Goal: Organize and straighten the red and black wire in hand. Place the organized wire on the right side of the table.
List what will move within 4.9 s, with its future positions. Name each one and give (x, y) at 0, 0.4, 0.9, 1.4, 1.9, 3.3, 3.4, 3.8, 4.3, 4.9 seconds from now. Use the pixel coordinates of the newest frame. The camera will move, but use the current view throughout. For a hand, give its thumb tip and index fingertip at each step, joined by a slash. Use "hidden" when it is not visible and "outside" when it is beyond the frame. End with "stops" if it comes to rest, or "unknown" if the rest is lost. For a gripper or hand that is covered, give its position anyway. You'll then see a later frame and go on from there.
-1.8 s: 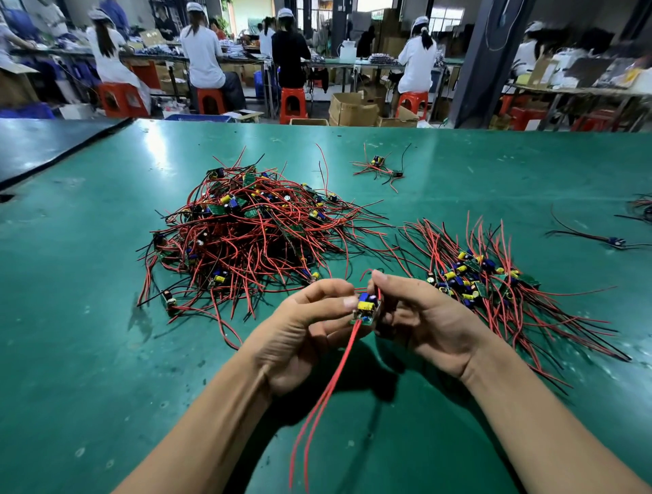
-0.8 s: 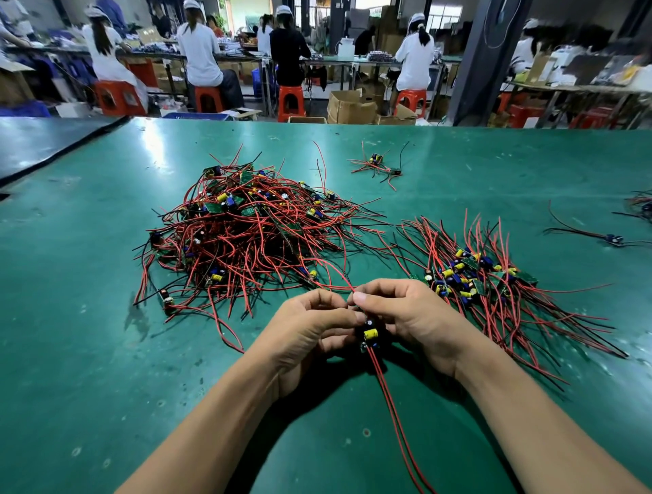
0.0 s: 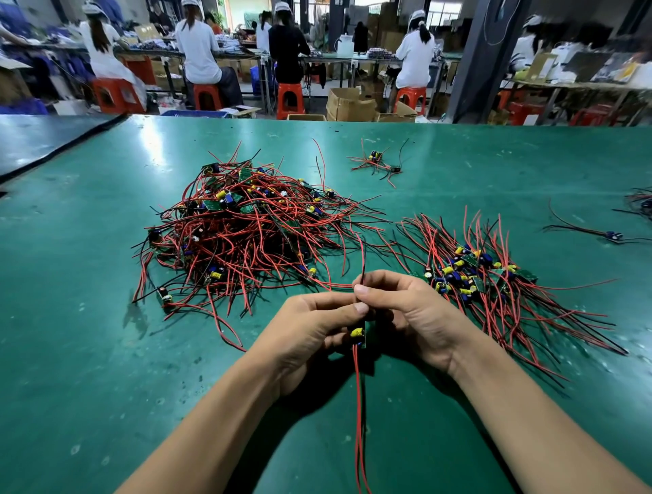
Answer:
small circuit board with red and black wires: (360, 334) (354, 332) (354, 339) (350, 340) (351, 340) (354, 350) (354, 348) (355, 324) (359, 301) (449, 270)
left hand: (368, 314)/(375, 309) (362, 311)/(370, 310) (368, 319)/(373, 320) (366, 319)/(371, 320) (367, 320)/(373, 320) (376, 327)/(376, 331) (372, 321)/(375, 326) (320, 263)/(359, 288) (299, 251)/(341, 263) (321, 287)/(324, 280)
right hand: (354, 294)/(357, 289) (348, 287)/(367, 290) (389, 260)/(396, 258) (402, 248)/(412, 258) (406, 249)/(416, 266) (410, 242)/(407, 266) (413, 236)/(401, 262) (411, 232)/(390, 255) (341, 306)/(346, 272) (428, 265)/(436, 252)

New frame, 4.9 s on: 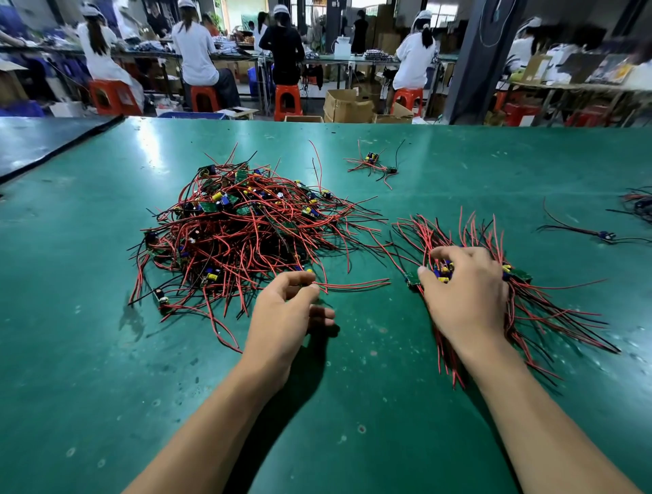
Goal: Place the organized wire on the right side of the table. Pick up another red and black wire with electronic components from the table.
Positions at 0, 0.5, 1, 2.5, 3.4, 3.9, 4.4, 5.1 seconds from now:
small circuit board with red and black wires: hidden hidden (274, 279) (355, 306) (347, 324) (350, 337) (353, 342) (354, 349)
left hand: (316, 289)/(319, 282) (325, 291)/(322, 272) (336, 289)/(345, 286) (356, 289)/(360, 296) (353, 304)/(359, 312) (361, 315)/(359, 328) (370, 322)/(362, 334) (369, 334)/(363, 344)
right hand: (423, 266)/(431, 253) (390, 285)/(398, 281) (383, 284)/(394, 262) (349, 281)/(348, 285) (345, 287)/(348, 301) (370, 263)/(375, 282) (404, 240)/(402, 260) (439, 239)/(451, 252)

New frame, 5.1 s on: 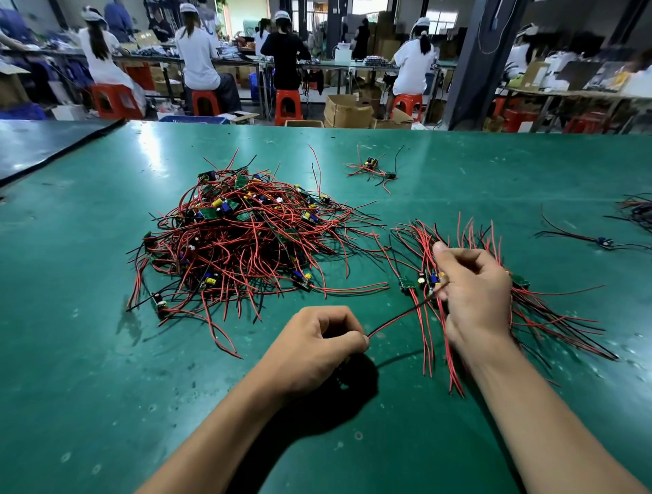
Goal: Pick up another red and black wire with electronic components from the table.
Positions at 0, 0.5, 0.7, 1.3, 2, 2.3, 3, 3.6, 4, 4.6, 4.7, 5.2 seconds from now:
small circuit board with red and black wires: (351, 354) (335, 321) (336, 328) (352, 352) (344, 331) (320, 291) (353, 266) (352, 317) (361, 330) (353, 338) (355, 344) (357, 349)
left hand: (366, 340)/(361, 350) (340, 298)/(347, 305) (343, 304)/(354, 310) (369, 332)/(369, 344) (352, 307)/(357, 316) (317, 266)/(327, 278) (345, 296)/(347, 281) (353, 302)/(350, 308) (359, 314)/(366, 312) (355, 319)/(360, 331) (359, 324)/(364, 336) (368, 326)/(373, 338)
right hand: (436, 245)/(449, 258) (347, 283)/(336, 290) (341, 290)/(332, 295) (399, 260)/(398, 266) (398, 247)/(378, 260) (327, 326)/(324, 317) (364, 264)/(352, 289) (343, 293)/(343, 296) (343, 290)/(328, 297) (353, 285)/(342, 297) (362, 278)/(352, 293) (385, 257)/(382, 279)

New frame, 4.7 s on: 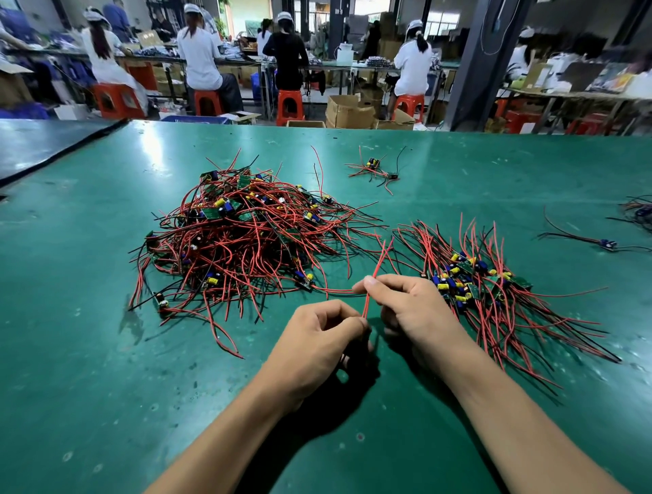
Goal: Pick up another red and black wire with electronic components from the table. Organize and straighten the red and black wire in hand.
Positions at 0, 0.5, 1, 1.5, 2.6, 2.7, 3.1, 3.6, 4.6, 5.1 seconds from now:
small circuit board with red and black wires: (358, 344) (359, 350) (362, 359) (356, 350) (354, 332) (354, 318) (352, 301) (438, 263) hidden hidden
small circuit board with red and black wires: (304, 276) (304, 276) (304, 276) (304, 276) (304, 276) (304, 276) (304, 276) (304, 276) (294, 282) (345, 307)
left hand: (361, 325)/(366, 336) (370, 326)/(375, 338) (375, 340)/(379, 352) (364, 326)/(371, 336) (355, 295)/(366, 317) (333, 276)/(362, 302) (300, 262)/(353, 281) (347, 294)/(351, 291) (340, 301)/(339, 301) (351, 296)/(356, 287)
right hand: (364, 279)/(354, 293) (387, 258)/(384, 280) (403, 253)/(416, 276) (372, 265)/(362, 278) (433, 235)/(401, 261) (429, 236)/(397, 261) (347, 287)/(352, 279) (424, 262)/(432, 245) (381, 291)/(376, 289) (346, 316)/(341, 296)

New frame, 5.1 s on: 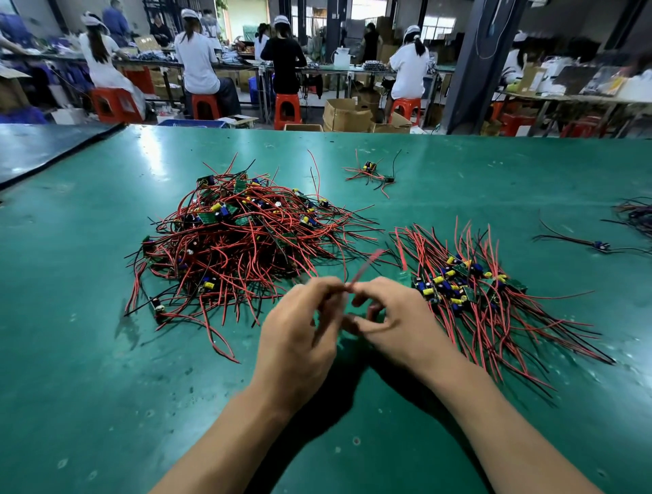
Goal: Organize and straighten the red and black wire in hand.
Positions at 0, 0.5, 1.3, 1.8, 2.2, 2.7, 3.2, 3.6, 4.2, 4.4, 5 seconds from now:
small circuit board with red and black wires: (341, 311) (371, 271) (352, 303) (360, 320) (359, 322) (355, 337) (346, 336) (354, 344) (349, 340) stops
left hand: (348, 300)/(353, 291) (366, 310)/(360, 330) (363, 313)/(356, 317) (375, 331)/(371, 330) (362, 315)/(367, 323) (367, 328)/(372, 332) (359, 315)/(368, 328) (369, 327)/(377, 340) (361, 323)/(367, 334) (357, 321)/(366, 333) (355, 319)/(361, 327)
right hand: (343, 320)/(338, 299) (374, 264)/(376, 261) (352, 282)/(357, 297) (355, 285)/(354, 291) (350, 291)/(351, 294) (354, 311)/(348, 303) (355, 285)/(364, 290) (383, 263)/(398, 264) (403, 252)/(413, 279) (401, 248)/(402, 270) (353, 286)/(348, 303)

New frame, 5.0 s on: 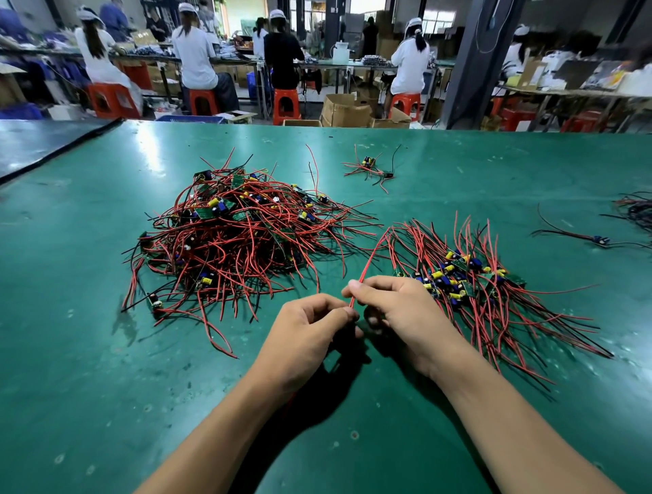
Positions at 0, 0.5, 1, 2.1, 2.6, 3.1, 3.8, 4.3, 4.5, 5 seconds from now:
small circuit board with red and black wires: (344, 332) (352, 344) (352, 347) (327, 273) (346, 296) (349, 312) (345, 337) (347, 348) (346, 350) (339, 343)
left hand: (353, 313)/(359, 322) (363, 324)/(370, 332) (363, 327)/(368, 337) (328, 280)/(324, 267) (346, 286)/(362, 306) (350, 297)/(360, 304) (354, 314)/(363, 321) (361, 328)/(365, 337) (365, 330)/(366, 338) (356, 327)/(361, 337)
right hand: (351, 281)/(346, 298) (405, 244)/(401, 262) (413, 241)/(413, 258) (337, 270)/(333, 294) (353, 288)/(365, 306) (348, 285)/(357, 300) (343, 294)/(330, 304) (362, 278)/(358, 282) (369, 269)/(367, 274) (401, 246)/(390, 268)

